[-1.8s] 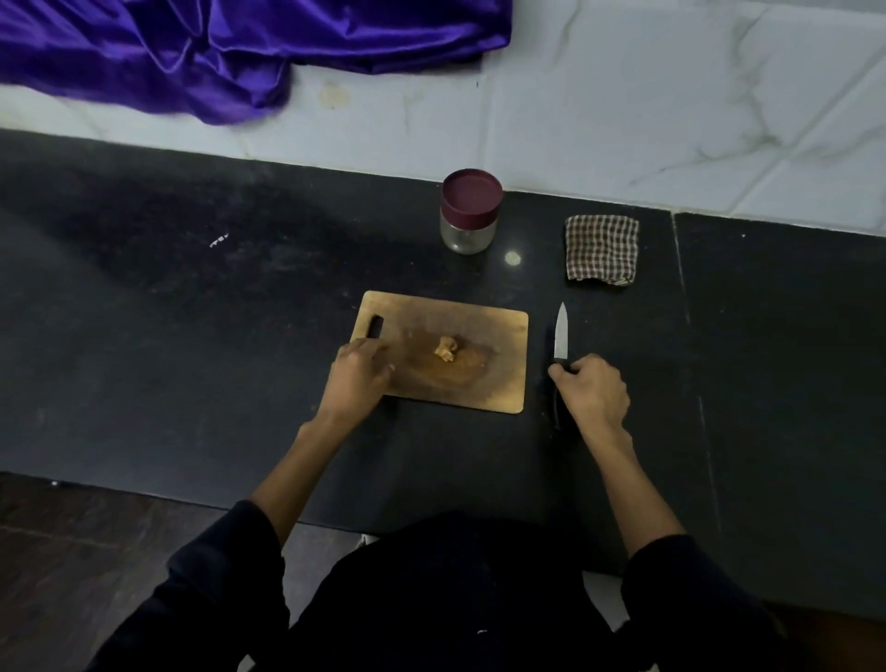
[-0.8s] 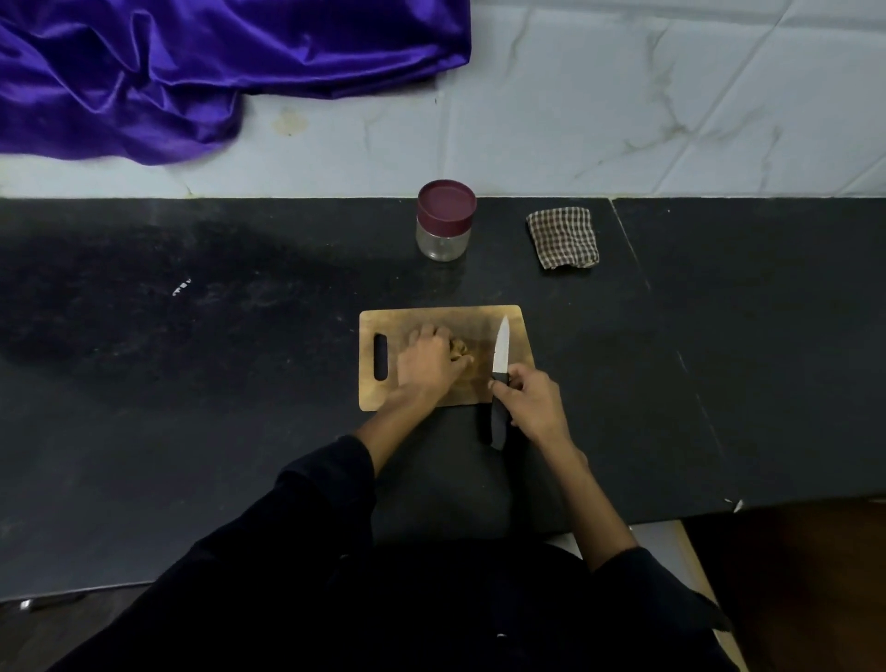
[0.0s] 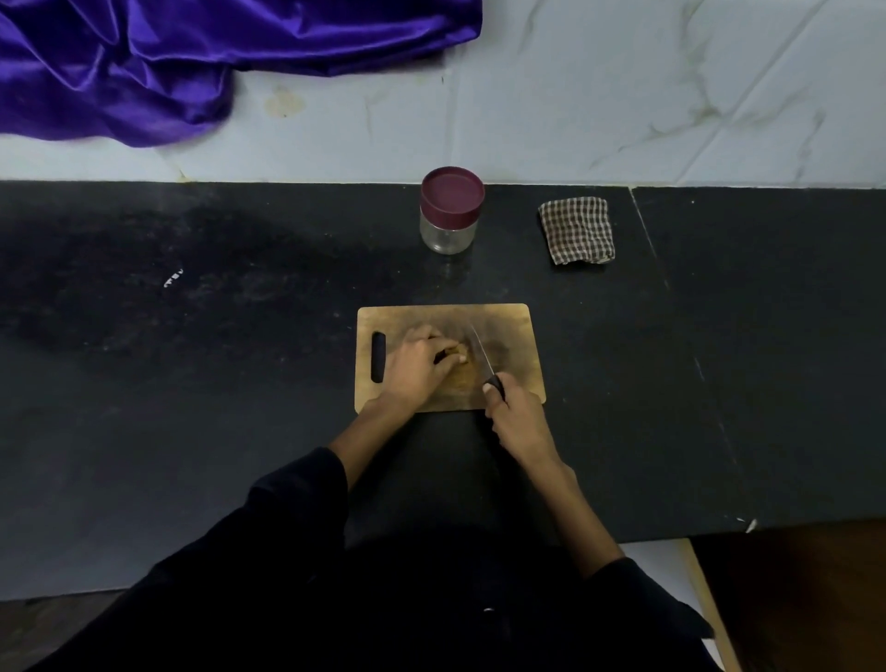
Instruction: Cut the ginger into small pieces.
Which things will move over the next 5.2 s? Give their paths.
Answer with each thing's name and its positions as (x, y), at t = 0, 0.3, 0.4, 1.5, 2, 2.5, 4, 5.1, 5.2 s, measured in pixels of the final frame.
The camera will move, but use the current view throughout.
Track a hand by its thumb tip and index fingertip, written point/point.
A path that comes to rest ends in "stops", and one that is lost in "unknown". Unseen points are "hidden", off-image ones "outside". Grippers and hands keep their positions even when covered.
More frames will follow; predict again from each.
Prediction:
small knife with black handle: (491, 373) (485, 372) (484, 372) (478, 384) (493, 374) (499, 374) (476, 361) stops
right hand: (487, 383)/(481, 389) (478, 383)/(474, 390) (476, 384)/(474, 394) (474, 392)/(482, 400) (482, 377)/(484, 394) (486, 383)/(489, 399) (470, 374)/(475, 381) stops

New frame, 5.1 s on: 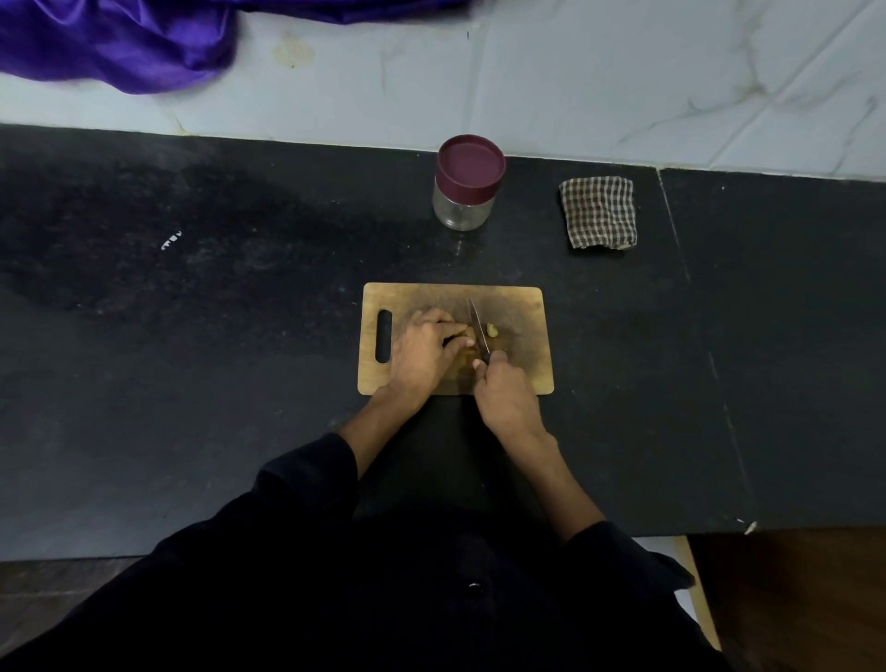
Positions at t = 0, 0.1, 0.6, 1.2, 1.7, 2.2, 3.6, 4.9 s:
small knife with black handle: (486, 346) (484, 344) (486, 367) (491, 377) (490, 368) (497, 372) (480, 342) (503, 355)
right hand: (478, 358)/(481, 366) (476, 355)/(479, 363) (481, 381)/(487, 389) (483, 387)/(489, 400) (484, 379)/(490, 389) (491, 381)/(494, 395) (474, 358)/(480, 361) (495, 366)/(500, 377)

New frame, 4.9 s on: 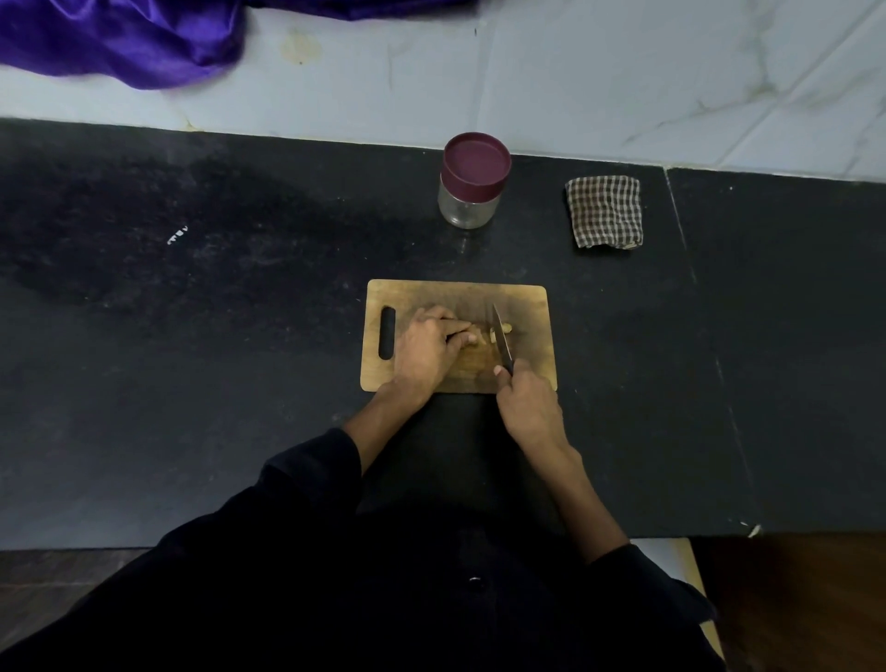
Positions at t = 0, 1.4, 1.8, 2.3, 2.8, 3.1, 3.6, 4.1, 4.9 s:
small knife with black handle: (507, 353) (487, 352) (484, 346) (492, 379) (496, 377) (491, 377) (508, 368) (494, 365) (482, 342)
right hand: (499, 364)/(503, 376) (482, 366)/(488, 373) (478, 360)/(485, 364) (485, 388)/(492, 399) (488, 386)/(492, 401) (487, 388)/(494, 394) (500, 379)/(504, 394) (483, 373)/(487, 387) (478, 355)/(485, 357)

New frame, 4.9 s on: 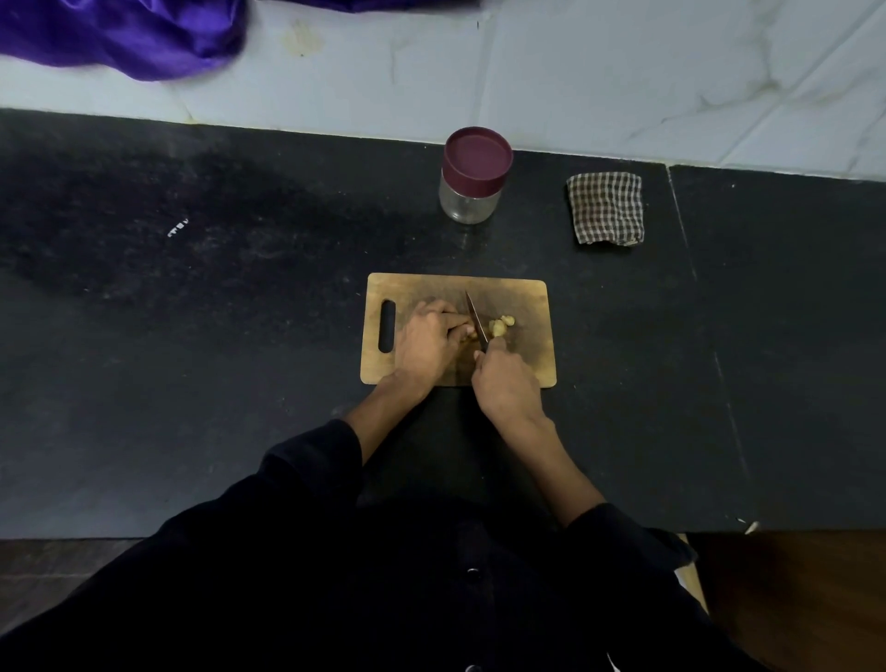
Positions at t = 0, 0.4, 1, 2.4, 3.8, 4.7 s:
small knife with black handle: (482, 337) (489, 365) (485, 352) (481, 339) (505, 365) (505, 365)
right hand: (478, 350)/(485, 352) (484, 379)/(491, 385) (479, 363)/(485, 371) (476, 352)/(483, 354) (492, 372)/(495, 388) (498, 377)/(502, 392)

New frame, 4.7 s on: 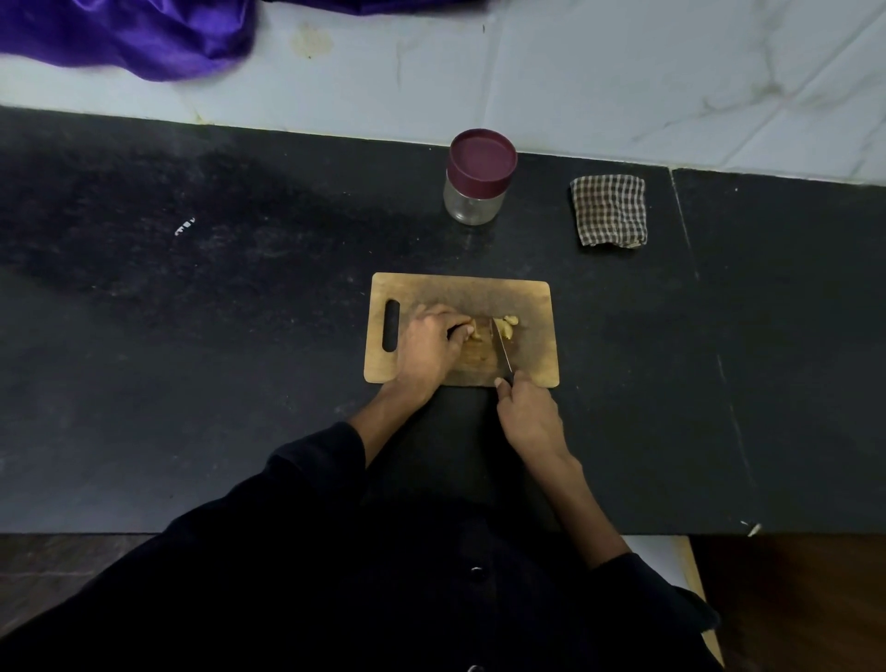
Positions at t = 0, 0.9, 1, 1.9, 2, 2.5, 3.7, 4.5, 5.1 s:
small knife with black handle: (508, 364) (485, 344) (483, 340) (493, 377) (490, 370) (500, 365) (496, 356) (497, 363) (483, 352)
right hand: (501, 377)/(505, 392) (478, 359)/(484, 361) (478, 355)/(484, 356) (489, 389)/(496, 395) (484, 384)/(491, 392) (491, 375)/(494, 390) (485, 371)/(491, 381) (482, 373)/(488, 387) (477, 371)/(484, 376)

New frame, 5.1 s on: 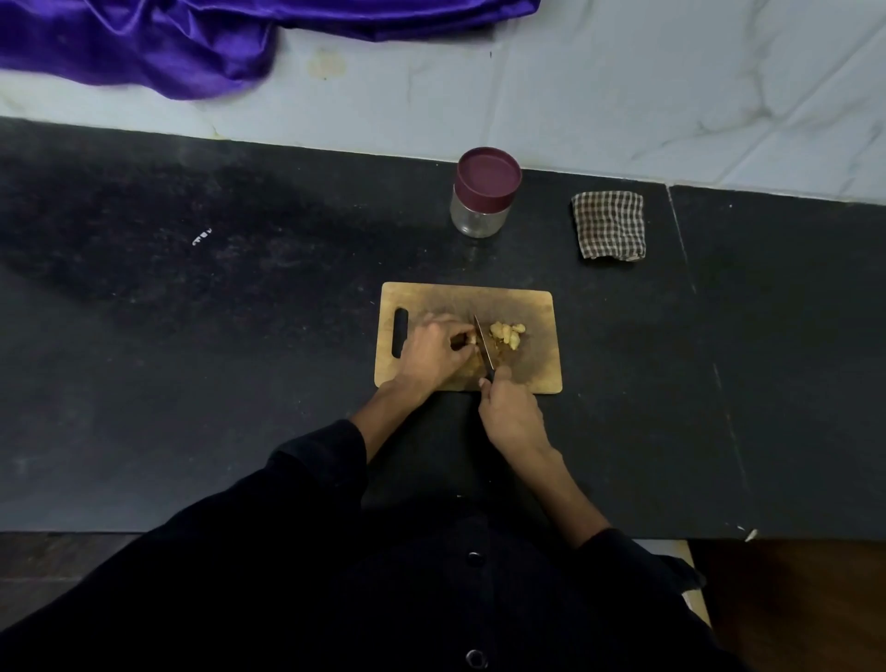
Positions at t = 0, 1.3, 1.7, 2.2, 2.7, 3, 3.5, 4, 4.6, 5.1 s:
small knife with black handle: (489, 360) (494, 364) (487, 353) (485, 348) (485, 361) (494, 380) (492, 375) (492, 375) (497, 368) (487, 360)
right hand: (483, 378)/(489, 384) (488, 374)/(493, 381) (482, 370)/(488, 372) (483, 365)/(487, 365) (486, 378)/(491, 380) (487, 394)/(494, 404) (487, 390)/(494, 398) (484, 383)/(481, 400) (486, 378)/(491, 388) (484, 376)/(491, 379)

